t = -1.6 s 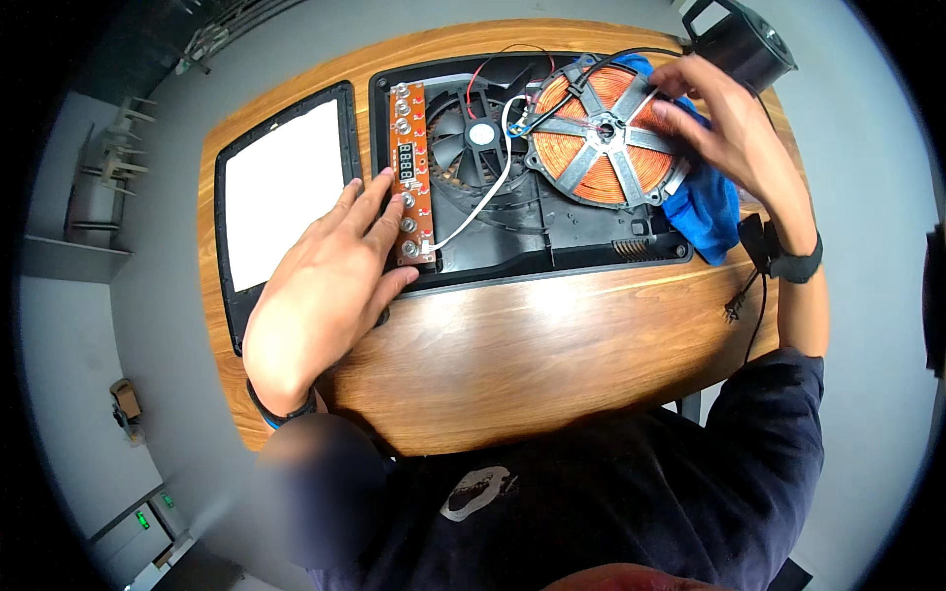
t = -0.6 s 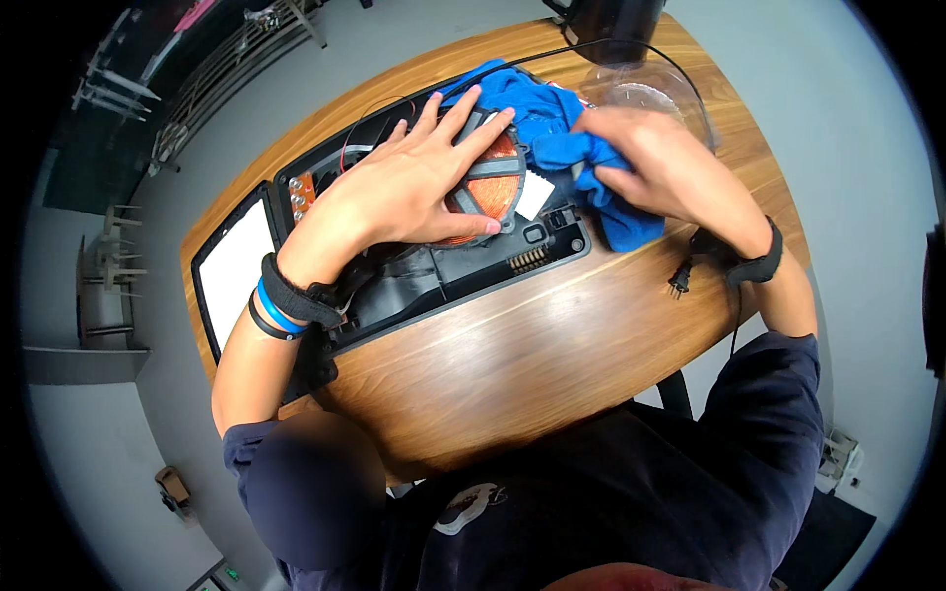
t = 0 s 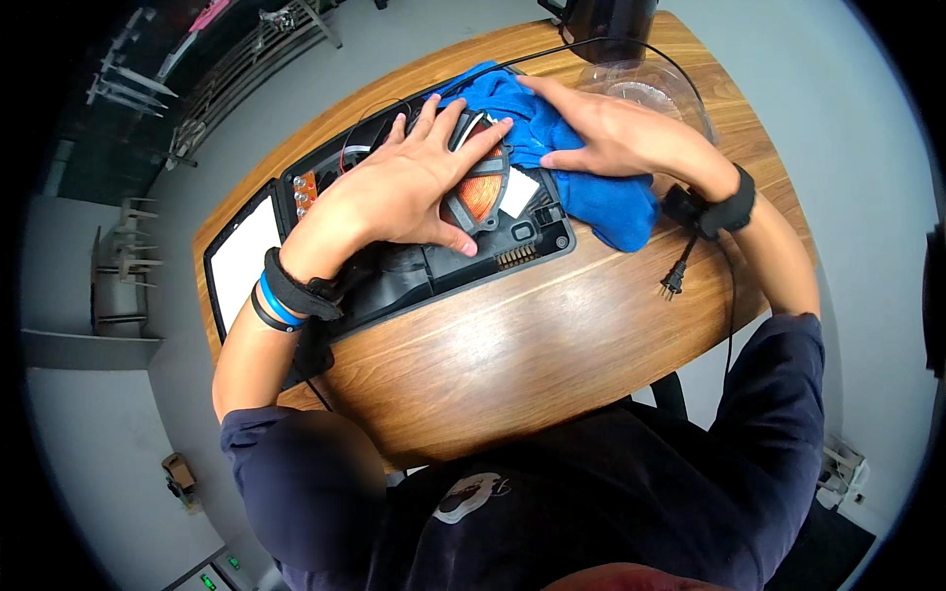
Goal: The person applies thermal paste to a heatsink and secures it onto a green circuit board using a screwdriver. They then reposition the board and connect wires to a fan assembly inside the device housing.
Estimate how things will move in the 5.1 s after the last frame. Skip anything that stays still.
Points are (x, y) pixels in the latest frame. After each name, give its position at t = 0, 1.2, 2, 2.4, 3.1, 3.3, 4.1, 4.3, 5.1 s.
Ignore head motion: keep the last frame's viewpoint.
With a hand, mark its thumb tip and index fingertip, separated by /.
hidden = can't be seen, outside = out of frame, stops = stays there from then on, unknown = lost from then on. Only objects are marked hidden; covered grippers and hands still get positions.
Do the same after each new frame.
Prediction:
round copper induction coil: (473, 174) (468, 183) (442, 199) (418, 195) (409, 197) (424, 179) (430, 180) (432, 181) (441, 185)
blue cloth: (579, 170) (756, 82) (731, 114) stops
circuit board with heatsink: (517, 189) (517, 189) (489, 179) (475, 176) (467, 182) (476, 183) (502, 195) (503, 195) (506, 216)
left hand: (464, 243)/(512, 124) (454, 248)/(500, 125) (433, 274)/(473, 129) (412, 271)/(444, 125) (411, 252)/(431, 120) (422, 243)/(416, 123) (409, 262)/(447, 184) (407, 265)/(448, 190) (419, 264)/(446, 208)
right hand: (545, 159)/(523, 87) (776, 66)/(782, 41) (520, 190)/(502, 133) (510, 179)/(486, 119) (497, 179)/(470, 117) (504, 180)/(479, 119) (523, 194)/(507, 128) (524, 187)/(497, 119) (521, 180)/(469, 146)

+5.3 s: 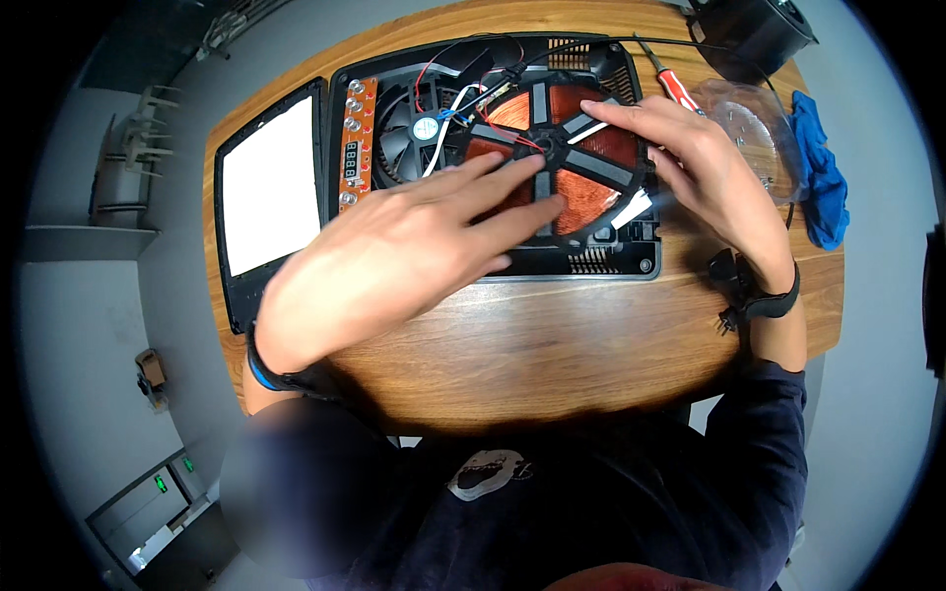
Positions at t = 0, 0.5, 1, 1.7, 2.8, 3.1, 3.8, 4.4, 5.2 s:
round copper induction coil: (554, 151) (555, 161) (558, 165) (550, 162) (563, 161) (574, 144) (576, 145) (563, 154) (569, 163)
circuit board with heatsink: (628, 210) hidden hidden hidden (487, 118) (487, 108) (499, 92) (501, 83) (515, 88)
left hand: (487, 253)/(544, 194) (409, 275)/(431, 204) (416, 284)/(434, 206) (402, 267)/(421, 194) (464, 122)/(516, 65) (466, 121)/(488, 76) (473, 76)/(462, 58) (475, 69)/(462, 53) (480, 74)/(478, 62)
right hand: (642, 152)/(588, 102) (652, 156)/(593, 104) (661, 170)/(590, 111) (654, 167)/(585, 112) (618, 130)/(602, 112) (641, 114)/(624, 99) (622, 114)/(636, 116) (601, 134)/(612, 129) (603, 159)/(615, 123)

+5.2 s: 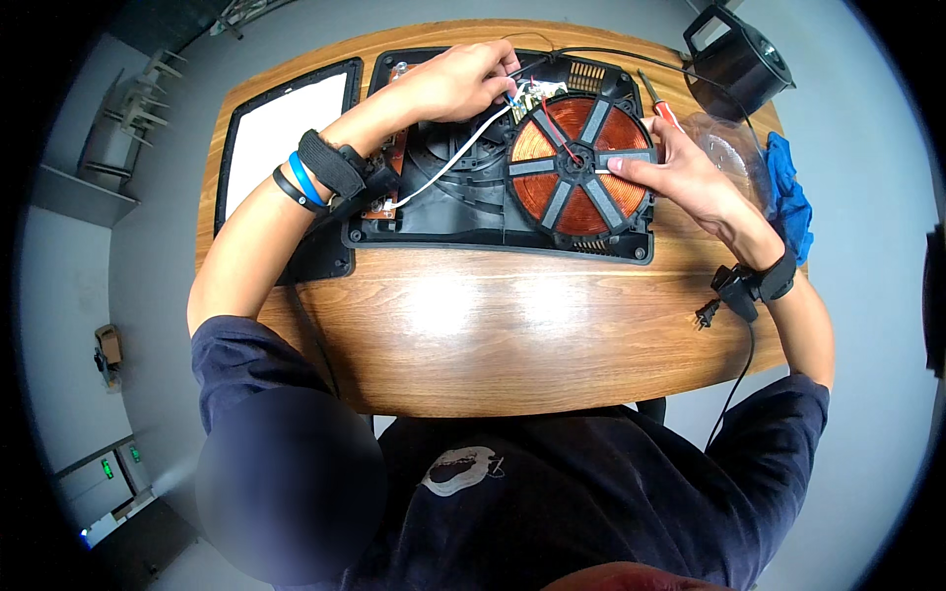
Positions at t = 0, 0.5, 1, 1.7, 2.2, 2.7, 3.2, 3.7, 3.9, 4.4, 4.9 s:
round copper induction coil: (576, 164) (625, 112) (647, 109) (614, 147) (640, 125) (623, 118) (568, 184) (541, 146) (543, 145) (565, 129) (564, 131)
circuit board with heatsink: (537, 98) (541, 62) (565, 84) (580, 146) (591, 118) (587, 109) (521, 213) (504, 212) (508, 212) (535, 205) (534, 207)
black power cord with plug: (709, 83) (709, 83) (709, 83) (709, 83) (739, 243) (641, 32) (665, 71) (660, 74) (660, 74) (660, 74) (574, 74)
left hand: (510, 80)/(508, 71) (511, 66)/(501, 55) (508, 111)/(498, 100) (576, 130)/(580, 97) (526, 147)/(540, 133) (573, 47)/(577, 16) (606, 150)/(659, 77) (472, 207)/(522, 123) (466, 212)/(528, 143) (506, 206)/(549, 151) (501, 207)/(552, 139)
right hand: (608, 162)/(617, 137) (655, 94)/(650, 56) (695, 93)/(665, 58) (686, 101)/(672, 92) (710, 88)/(690, 71) (680, 94)/(662, 76) (574, 116)/(570, 110) (571, 153)/(565, 94) (560, 143)/(557, 86) (592, 100)/(587, 53) (587, 99)/(580, 74)

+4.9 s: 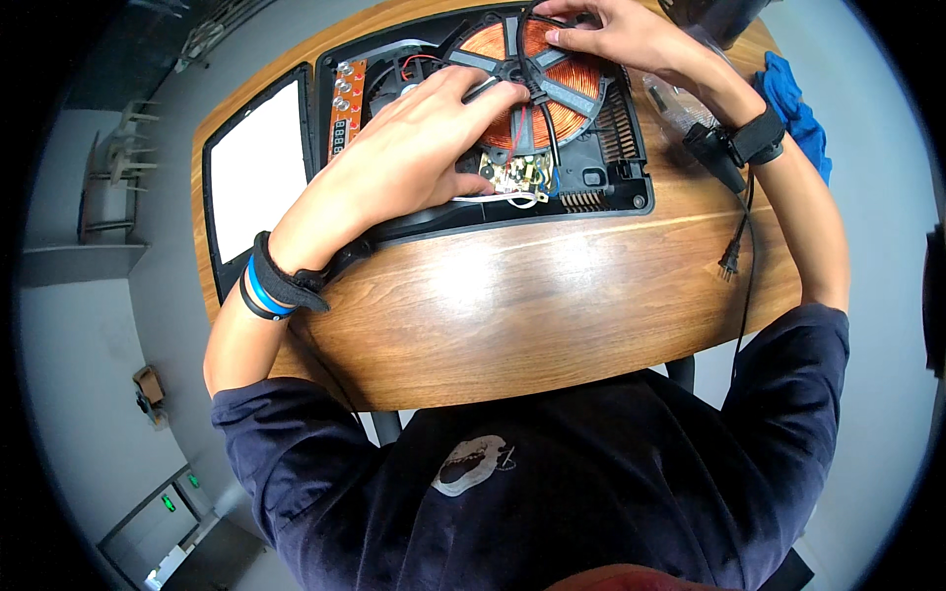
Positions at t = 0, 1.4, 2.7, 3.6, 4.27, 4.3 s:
round copper induction coil: (525, 81) (523, 81) (521, 64) (520, 58) (485, 57) (487, 56)
circuit board with heatsink: (517, 170) hidden (520, 164) (520, 164) (524, 130) (525, 130)
black power cord with plug: (529, 18) (744, 139) (823, 107) stops
left hand: (479, 177)/(516, 93) (571, 202)/(618, 171) (476, 96)/outside (447, 98)/(439, 74) (455, 96)/(459, 71) (457, 96)/(461, 71)
right hand: (552, 41)/(541, 17) (793, 151)/(785, 132) (575, 54)/(556, 21) (596, 51)/(570, 26) (556, 48)/(552, 39) (559, 38)/(555, 36)

